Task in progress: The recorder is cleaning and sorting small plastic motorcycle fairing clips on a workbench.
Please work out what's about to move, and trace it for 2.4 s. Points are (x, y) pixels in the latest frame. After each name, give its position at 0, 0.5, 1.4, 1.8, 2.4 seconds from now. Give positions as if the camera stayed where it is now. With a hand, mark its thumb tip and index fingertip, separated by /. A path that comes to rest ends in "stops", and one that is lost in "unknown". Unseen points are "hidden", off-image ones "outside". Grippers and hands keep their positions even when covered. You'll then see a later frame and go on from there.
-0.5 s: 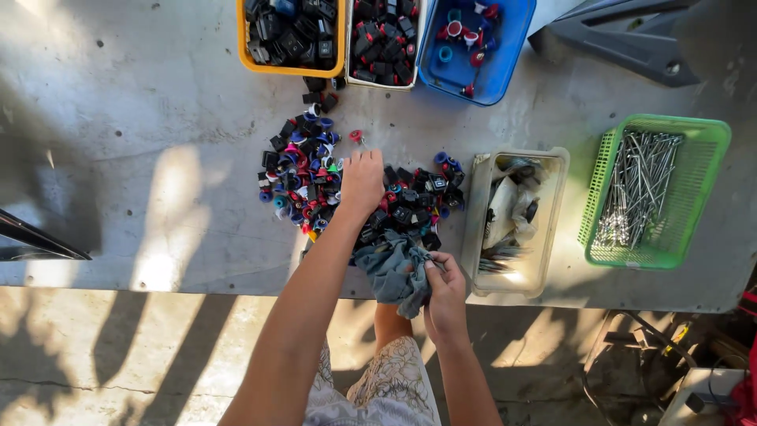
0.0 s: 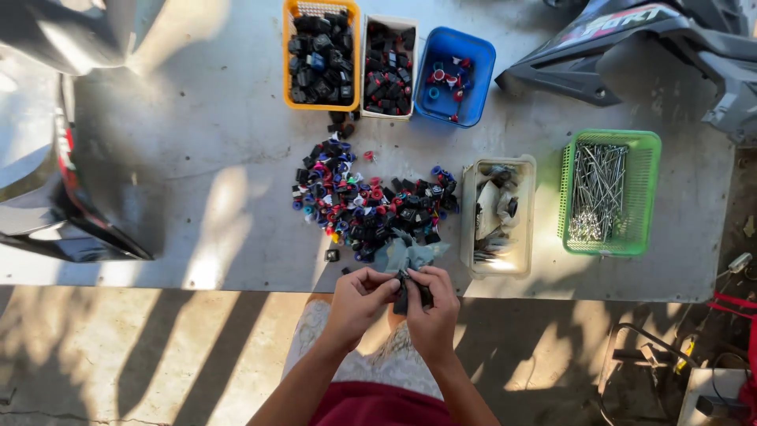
grey-blue cleaning rag: (409, 265) (403, 354) outside outside (407, 305)
small black plastic part with red button: hidden hidden (391, 380) outside (403, 296)
left hand: (393, 285)/(395, 283) (388, 339)/(381, 339) (395, 376)/(395, 351) outside/(432, 422) (392, 325)/(396, 291)
right hand: (406, 284)/(410, 275) (407, 354)/(407, 343) (410, 418)/(409, 416) (463, 392)/(451, 392) (419, 275)/(417, 271)

